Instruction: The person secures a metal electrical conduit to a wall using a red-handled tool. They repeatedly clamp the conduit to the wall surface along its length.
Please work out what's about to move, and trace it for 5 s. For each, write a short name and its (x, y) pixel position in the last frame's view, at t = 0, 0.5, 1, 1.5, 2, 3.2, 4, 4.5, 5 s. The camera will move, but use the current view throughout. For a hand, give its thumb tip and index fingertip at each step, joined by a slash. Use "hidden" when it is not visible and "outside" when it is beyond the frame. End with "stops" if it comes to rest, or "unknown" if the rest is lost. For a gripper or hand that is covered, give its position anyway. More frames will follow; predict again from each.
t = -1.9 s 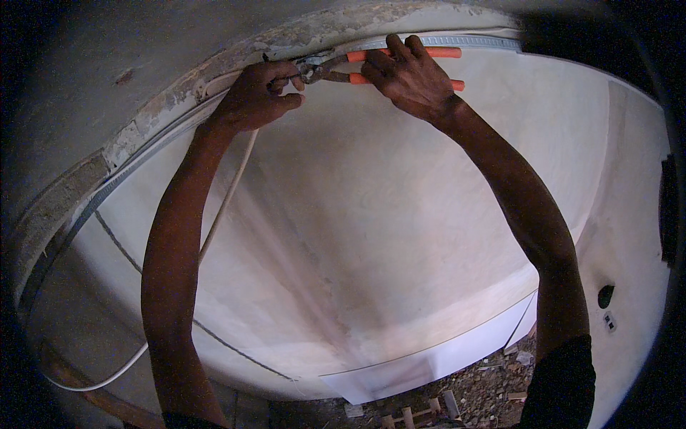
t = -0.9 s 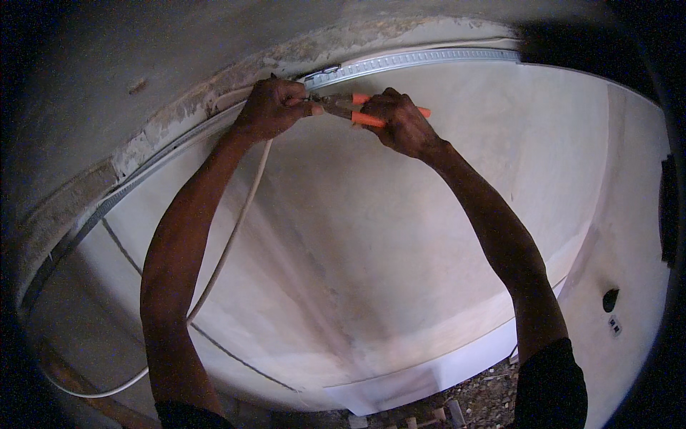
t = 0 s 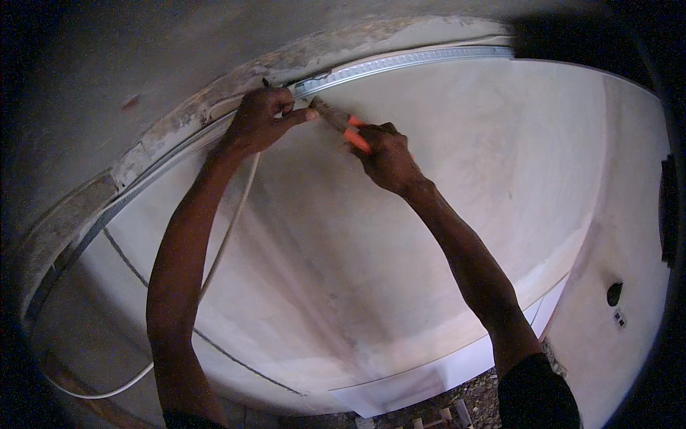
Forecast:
orange-handled pincers: (355, 133) (363, 124) (352, 89) (344, 89) (342, 87) (341, 89) (342, 83) stops
white electrical cable: (221, 253) (223, 230) (184, 316) (182, 316) (181, 318) (181, 322) (178, 325) (175, 328) (173, 331)
left hand: (307, 113)/(281, 117) (289, 120)/(290, 122) (292, 126)/(294, 122) (289, 126)/(291, 123) (288, 124)/(292, 121) (286, 128)/(292, 122) (290, 119)/(292, 116) stops
right hand: (351, 148)/(353, 135) (372, 129)/(367, 116) (366, 76)/(343, 73) (362, 80)/(351, 73) (357, 72)/(348, 66) (354, 85)/(343, 69) (356, 92)/(338, 74) (355, 92)/(340, 69) (353, 92)/(330, 74)

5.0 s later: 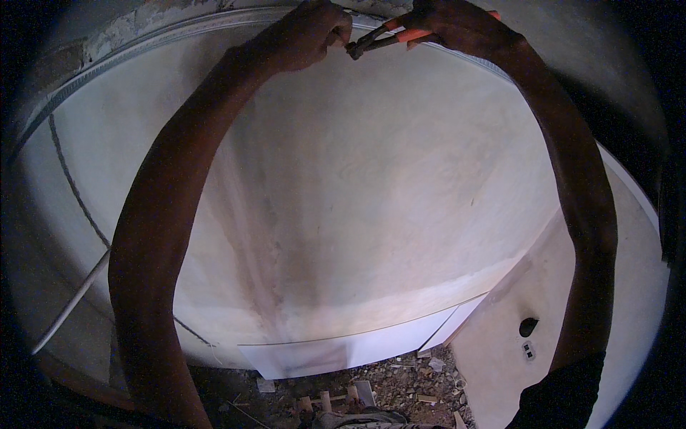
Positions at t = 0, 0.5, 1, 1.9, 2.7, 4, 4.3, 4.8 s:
orange-handled pincers: (406, 33) (408, 33) (414, 38) (413, 82) (392, 55) (394, 52) (398, 45) (407, 31)
white electrical cable: (102, 263) (101, 266) (100, 268) (101, 275) (94, 285) (96, 286) (107, 269) (114, 260)
left hand: (337, 37)/(337, 35) (339, 37)/(337, 35) (343, 36)/(342, 33) (353, 32)/(344, 31) (346, 31)/(346, 30) (343, 26)/(345, 25) (349, 33)/(352, 31) (356, 30)/(355, 23)
right hand: (414, 49)/(398, 23) (467, 29)/(422, 30) (426, 38)/(414, 20) (394, 75)/(393, 86) (361, 40)/(383, 43) (366, 39)/(382, 42) (371, 40)/(389, 42) (379, 21)/(407, 25)

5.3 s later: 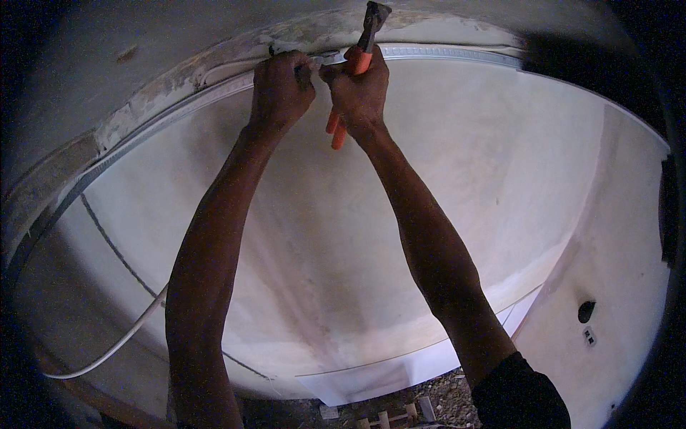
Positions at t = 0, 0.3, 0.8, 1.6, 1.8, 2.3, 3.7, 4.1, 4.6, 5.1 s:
orange-handled pincers: (360, 64) (356, 61) (347, 65) (330, 69) (329, 68) (337, 69) (333, 89) (358, 86) (332, 93) (336, 101)
white electrical cable: (155, 304) (160, 303) (154, 307) (154, 307) (155, 304) (155, 307) (152, 313) (156, 302) (148, 309) (139, 321)
left hand: (306, 66)/(308, 63) (311, 71)/(311, 68) (307, 72)/(307, 70) (313, 74)/(309, 73) (315, 72)/(308, 71) (305, 74)/(301, 71) (300, 75)/(303, 72) (301, 78)/(306, 74) (300, 84)/(302, 81) (301, 92)/(301, 90)
right hand: (326, 67)/(348, 59) (331, 66)/(348, 54) (328, 65)/(339, 53) (313, 69)/(334, 56) (311, 67)/(334, 55) (314, 68)/(336, 60) (321, 81)/(335, 66) (334, 79)/(338, 82) (307, 81)/(309, 98) (309, 100)/(318, 111)

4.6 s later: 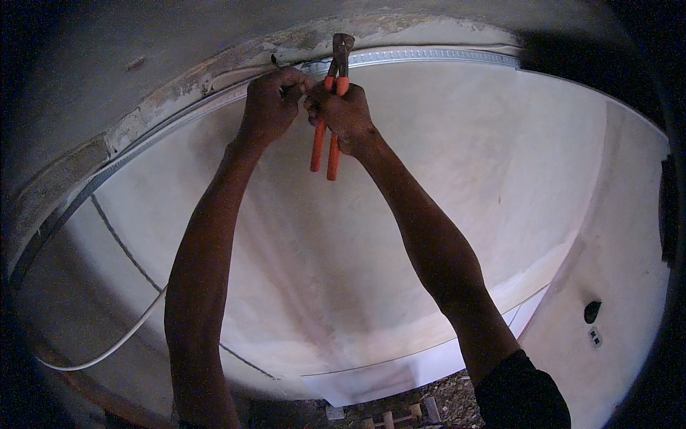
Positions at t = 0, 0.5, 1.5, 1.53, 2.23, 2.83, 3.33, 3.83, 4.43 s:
orange-handled pincers: (334, 94) (338, 102) (355, 76) (356, 71) (361, 49) (364, 63) (365, 69) (356, 73) (358, 62)
white electrical cable: (155, 302) (147, 314) (172, 285) (175, 281) (186, 243) (171, 254) (168, 248) (168, 247) (177, 238)
left hand: (302, 86)/(305, 83) (303, 94)/(304, 92) (322, 80)/(321, 75) (324, 76)/(323, 72) (320, 61)/(326, 56) (325, 68)/(331, 64) (331, 68)/(330, 64) stops
right hand: (309, 83)/(312, 99) (311, 101)/(320, 112) (346, 77)/(351, 72) (347, 73)/(353, 67) (348, 54)/(349, 56) (346, 66)/(353, 69) (352, 69)/(354, 71) (344, 71)/(350, 63) (345, 62)/(351, 67)

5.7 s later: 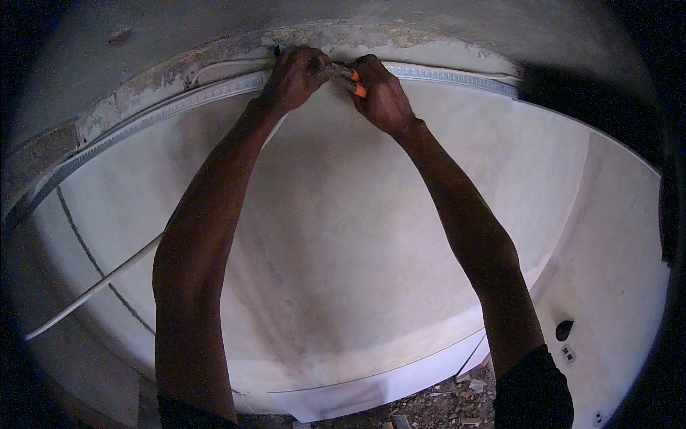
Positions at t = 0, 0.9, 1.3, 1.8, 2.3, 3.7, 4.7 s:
orange-handled pincers: (357, 86) (366, 81) (368, 82) (357, 86) (354, 77) (349, 72) (359, 66)
right hand: (354, 91)/(351, 69) (344, 69)/(343, 77) (357, 82)/(356, 67) (361, 90)/(346, 65) (354, 81)/(349, 65) (354, 80)/(346, 59) (355, 71)/(354, 64)

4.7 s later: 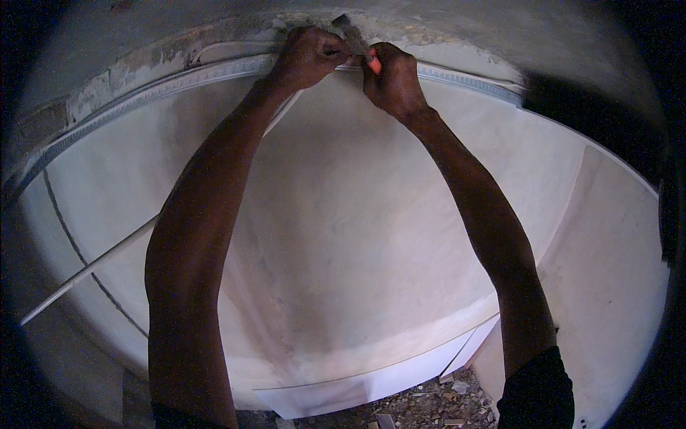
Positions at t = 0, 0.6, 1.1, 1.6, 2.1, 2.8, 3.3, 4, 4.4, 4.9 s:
orange-handled pincers: (373, 62) (409, 74) (423, 76) (421, 73) (421, 76) (429, 88) (436, 106) (389, 63) (388, 58) (401, 61)
white electrical cable: (143, 230) (157, 219) (158, 217) (155, 219) (156, 217) (163, 210) (167, 212) (166, 215) (164, 218) (172, 212)
left hand: (348, 57)/(346, 50) (353, 59)/(353, 57) (355, 60)/(355, 56) (353, 59)/(353, 55) (353, 61)/(352, 57) (358, 60)/(355, 57) (362, 64)/(360, 58) stops
right hand: (368, 67)/(368, 60) (418, 91)/(415, 59) (416, 74)/(403, 38) (404, 76)/(401, 46) (410, 72)/(406, 48) (395, 97)/(407, 100) (404, 99)/(413, 98) (364, 63)/(378, 64) (370, 58)/(381, 61) (379, 59)/(387, 60)

